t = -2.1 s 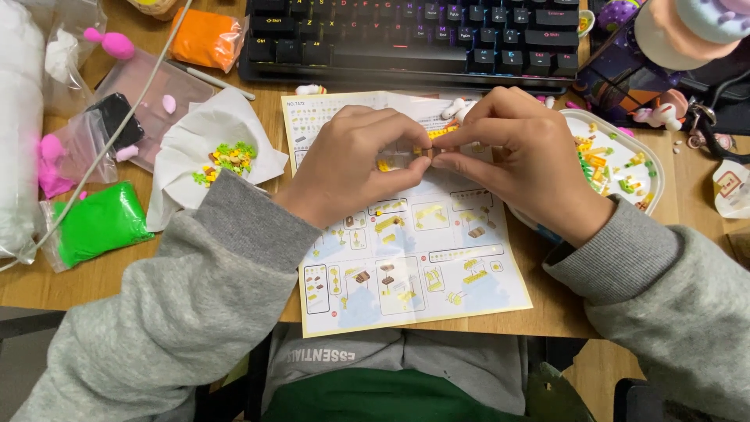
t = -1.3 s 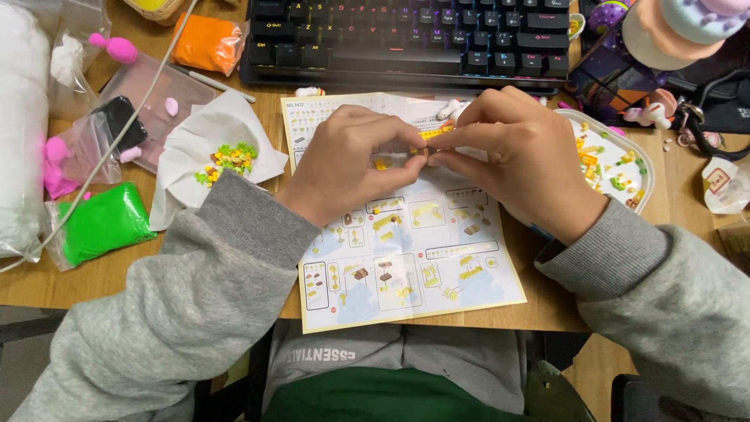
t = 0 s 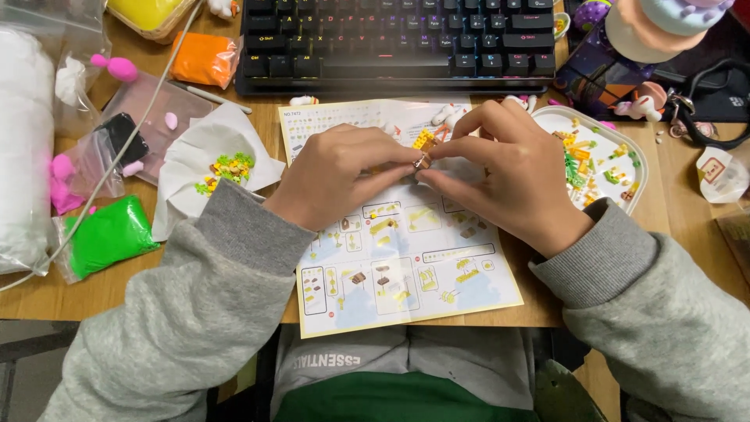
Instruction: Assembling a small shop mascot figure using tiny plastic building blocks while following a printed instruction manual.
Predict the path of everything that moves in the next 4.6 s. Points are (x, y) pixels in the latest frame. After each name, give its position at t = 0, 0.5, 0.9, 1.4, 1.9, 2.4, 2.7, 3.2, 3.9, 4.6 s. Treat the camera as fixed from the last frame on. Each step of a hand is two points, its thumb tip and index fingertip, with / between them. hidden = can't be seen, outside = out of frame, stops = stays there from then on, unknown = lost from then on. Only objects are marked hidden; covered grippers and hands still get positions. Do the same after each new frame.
left hand: (414, 174)/(422, 161) (414, 175)/(421, 163) (416, 170)/(419, 161) (416, 163)/(415, 166) (421, 161)/(411, 167) (423, 163)/(422, 160) (420, 162)/(406, 169) (419, 162)/(417, 155) (415, 157)/(409, 161) (403, 148)/(426, 139)
right hand: (419, 169)/(431, 152) (421, 167)/(433, 151) (421, 171)/(432, 153) (425, 170)/(432, 147) (427, 168)/(434, 148) (426, 167)/(432, 147) (424, 169)/(432, 148) (425, 169)/(430, 148) (429, 167)/(430, 144) (444, 153)/(439, 141)

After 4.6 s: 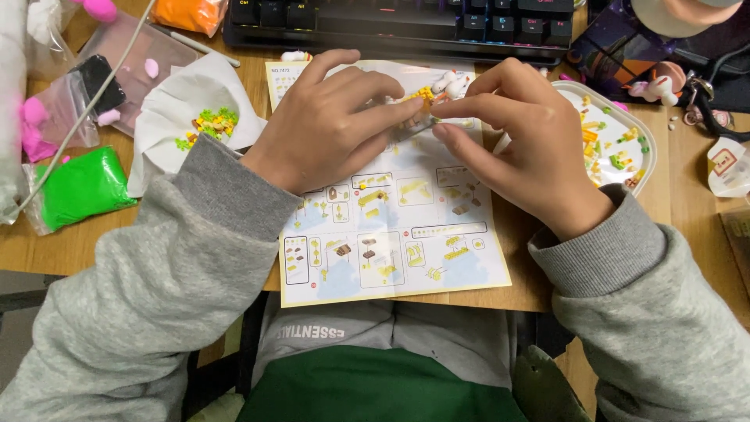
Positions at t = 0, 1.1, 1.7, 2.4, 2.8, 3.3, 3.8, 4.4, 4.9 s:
yellow and brown block model: (420, 105) (399, 118) (399, 118) (390, 129) (399, 124) (400, 123) (407, 119) stops
left hand: (396, 116)/(420, 107) (327, 51)/(340, 12) (348, 81)/(372, 74) (389, 135)/(398, 113) (391, 131)/(400, 123) (401, 131)/(401, 120) (401, 136)/(388, 132) stops
right hand: (438, 123)/(433, 109) (380, 174)/(370, 163) (370, 215)/(376, 196) (405, 119)/(405, 113) (402, 119)/(400, 109) (410, 117)/(415, 118) (416, 135)/(416, 131) (409, 140)/(409, 134) (406, 133)/(408, 131)

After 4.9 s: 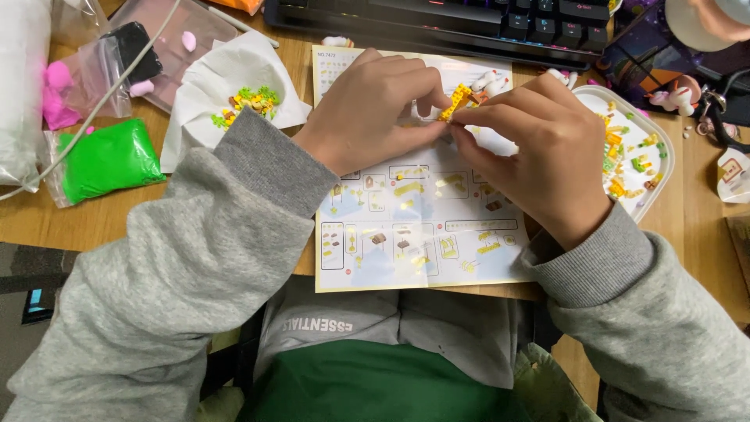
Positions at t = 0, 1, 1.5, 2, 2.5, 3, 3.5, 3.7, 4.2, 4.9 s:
yellow and brown block model: (458, 103) (459, 109) (464, 106) (465, 103) (460, 101) (460, 101) (460, 101) (461, 101) (466, 117) (463, 129)
small yellow studded plate: (406, 130) (406, 130) (406, 130) (406, 130) (406, 130) (410, 136) (491, 84) (483, 81) (484, 96) (464, 112)
left hand: (445, 119)/(432, 115) (453, 128)/(436, 114) (431, 105)/(460, 104) (447, 122)/(465, 118) (434, 82)/(454, 67) (400, 69)/(434, 47) (453, 137)/(468, 75) (457, 131)/(470, 64) (446, 117)/(466, 86) (456, 130)/(471, 100)
right hand: (453, 117)/(456, 116) (515, 91)/(507, 90) (514, 113)/(507, 107) (405, 235)/(389, 208) (450, 170)/(443, 171) (416, 143)/(420, 141) (494, 92)/(502, 80) (487, 90)/(490, 79) (488, 100)/(490, 92) (470, 122)/(469, 103)

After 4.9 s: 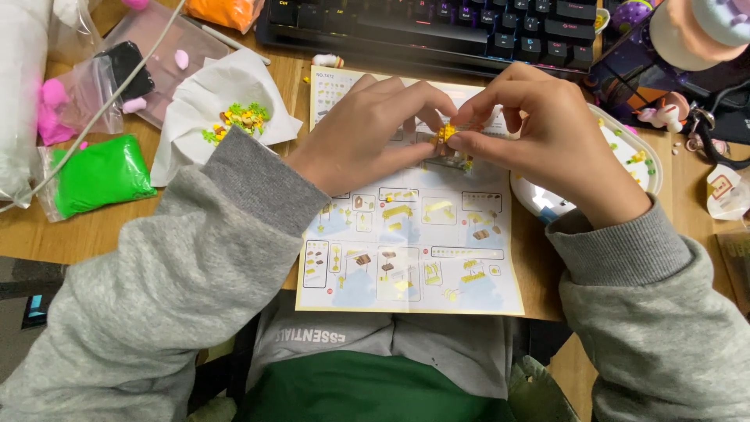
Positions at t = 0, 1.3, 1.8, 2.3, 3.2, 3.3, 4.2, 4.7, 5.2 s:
yellow and brown block model: (445, 150) (453, 149) (456, 151) (462, 152) (465, 154) (463, 154) (440, 140) (450, 144) (460, 148)
tiny yellow brick: (389, 198) (389, 198) (389, 198) (389, 198) (389, 198) (389, 198) (389, 198) (407, 175) (427, 149)
left hand: (439, 150)/(453, 122) (443, 147)/(434, 146) (439, 148)/(435, 145) (442, 150)/(439, 145) (442, 148)/(436, 148) (446, 154)/(439, 147) (434, 150)/(424, 145) (429, 155)/(422, 140) (457, 162)/(446, 137)
right hand: (453, 142)/(452, 124) (454, 130)/(455, 132) (448, 131)/(459, 139) (453, 131)/(456, 141) (457, 134)/(460, 142) (458, 133)/(467, 150) (425, 197)/(418, 190) (420, 170)/(433, 165) (468, 107)/(471, 120)

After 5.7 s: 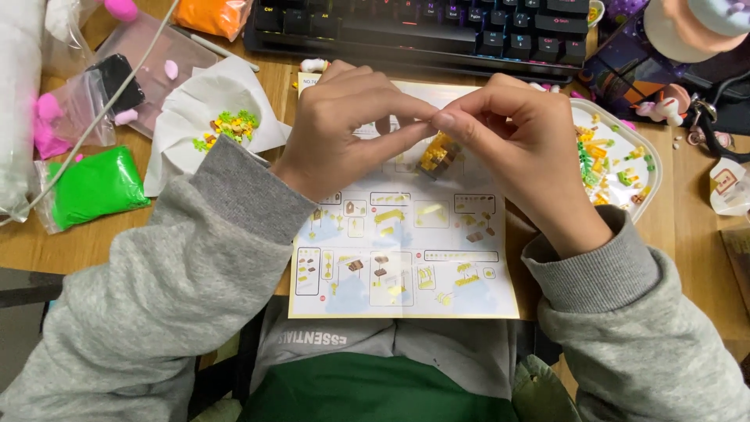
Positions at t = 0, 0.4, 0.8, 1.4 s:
left hand: (435, 121)/(435, 121) (434, 121)/(431, 126) (434, 130)/(434, 128) (421, 147)/(418, 150)

